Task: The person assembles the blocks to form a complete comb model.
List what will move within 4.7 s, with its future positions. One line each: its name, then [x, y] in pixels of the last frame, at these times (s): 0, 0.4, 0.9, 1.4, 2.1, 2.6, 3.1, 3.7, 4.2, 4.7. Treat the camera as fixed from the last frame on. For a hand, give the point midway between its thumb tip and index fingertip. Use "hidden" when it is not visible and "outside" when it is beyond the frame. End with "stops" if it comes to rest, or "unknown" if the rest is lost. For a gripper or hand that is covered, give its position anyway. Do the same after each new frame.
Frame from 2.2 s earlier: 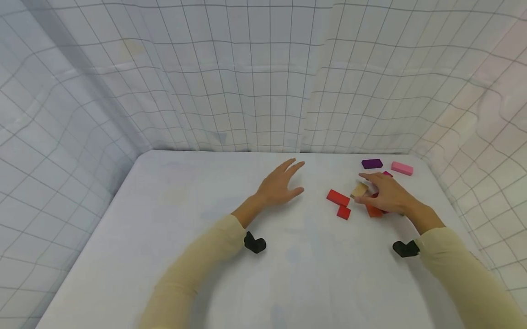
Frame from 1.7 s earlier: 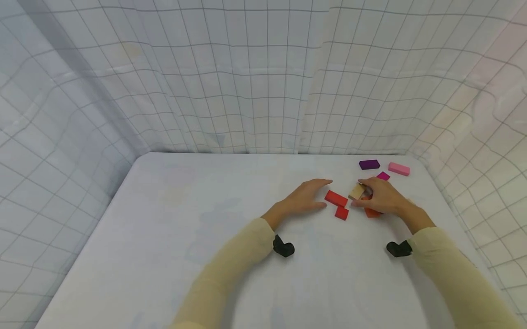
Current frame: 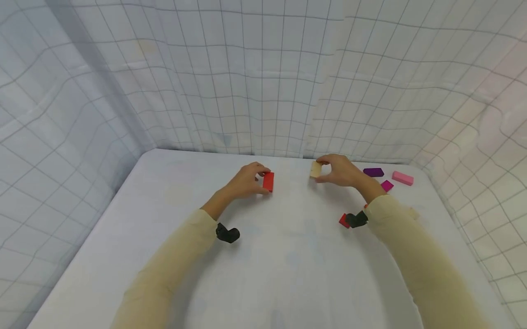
beige wooden block: [315, 170] [285, 169] [280, 172] [275, 169] stops
left hand: [263, 182] [253, 184] [252, 186] [256, 188] [262, 185] [262, 179] [265, 177] stops
right hand: [307, 170] [278, 170] [273, 168] [270, 165] [270, 167] [271, 164] [282, 162] [317, 163] [343, 187] [365, 206]

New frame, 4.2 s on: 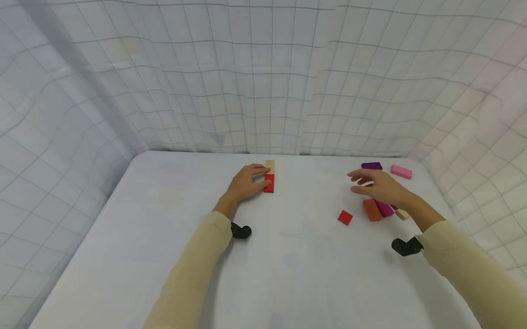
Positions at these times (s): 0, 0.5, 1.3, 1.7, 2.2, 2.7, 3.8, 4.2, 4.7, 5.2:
orange block: [372, 210] [372, 210] [369, 206] [359, 199] [328, 196] [290, 199] [273, 201] [269, 200] stops
right hand: [340, 184] [363, 202] [360, 206] [349, 200] [318, 196] [281, 199] [268, 203] stops

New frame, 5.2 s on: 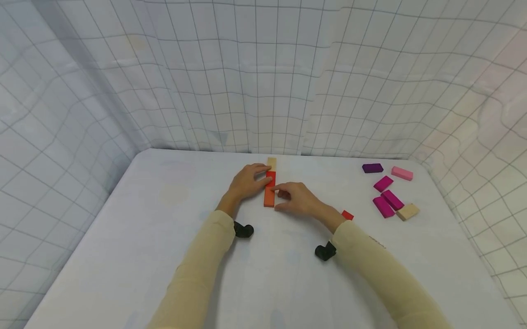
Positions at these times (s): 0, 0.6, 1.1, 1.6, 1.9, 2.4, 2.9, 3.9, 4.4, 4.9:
small red square block: [347, 217] [347, 217] [347, 217] [347, 217] [347, 219] [335, 209] [319, 207] [277, 210] [273, 210] [270, 209]
right hand: [266, 199] [313, 198] [333, 211] [336, 219] [337, 217] [328, 212] [313, 210] [270, 212] [267, 211] [264, 211]

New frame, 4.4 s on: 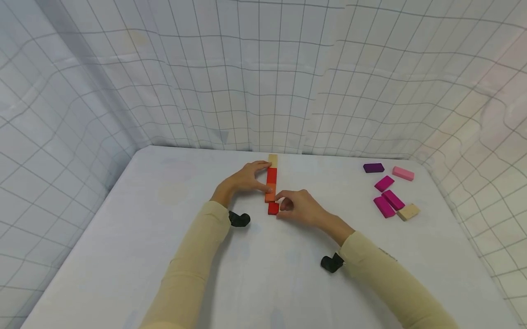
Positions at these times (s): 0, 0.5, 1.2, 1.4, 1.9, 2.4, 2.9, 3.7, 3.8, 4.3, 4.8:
magenta block: [385, 207] [385, 207] [385, 207] [385, 207] [385, 207] [385, 207] [385, 207] [384, 207] [382, 208] [377, 203] [362, 201]
right hand: [267, 210] [265, 210] [263, 208] [265, 208] [288, 210] [319, 206] [356, 202] [373, 208] [373, 209] [368, 204] [352, 203]

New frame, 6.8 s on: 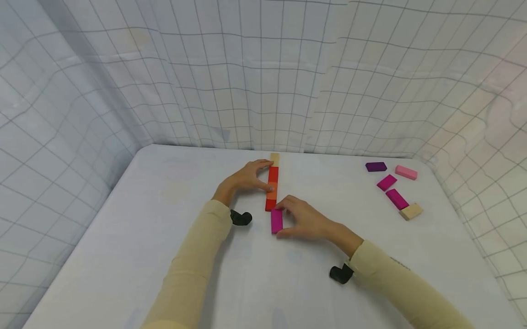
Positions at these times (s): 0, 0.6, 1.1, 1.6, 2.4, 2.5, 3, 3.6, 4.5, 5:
right hand: [267, 222] [265, 224] [263, 225] [263, 225] [266, 223] [270, 222] [292, 216] [330, 209] [382, 202] [396, 206]

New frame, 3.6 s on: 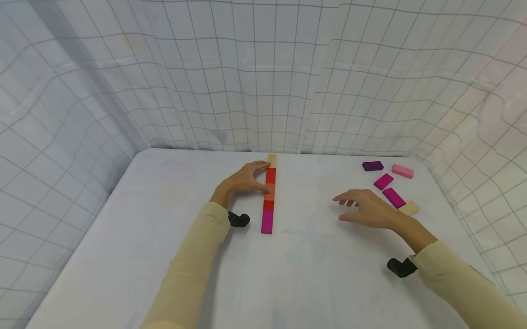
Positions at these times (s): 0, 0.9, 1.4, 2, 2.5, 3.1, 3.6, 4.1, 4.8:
beige wooden block: [409, 208] [409, 208] [409, 208] [409, 209] [409, 206] [388, 203] [365, 207] [345, 216] [300, 224]
right hand: [328, 209] [379, 201] [394, 204] [399, 211] [398, 207] [378, 203] [355, 208] [335, 216] [289, 225]

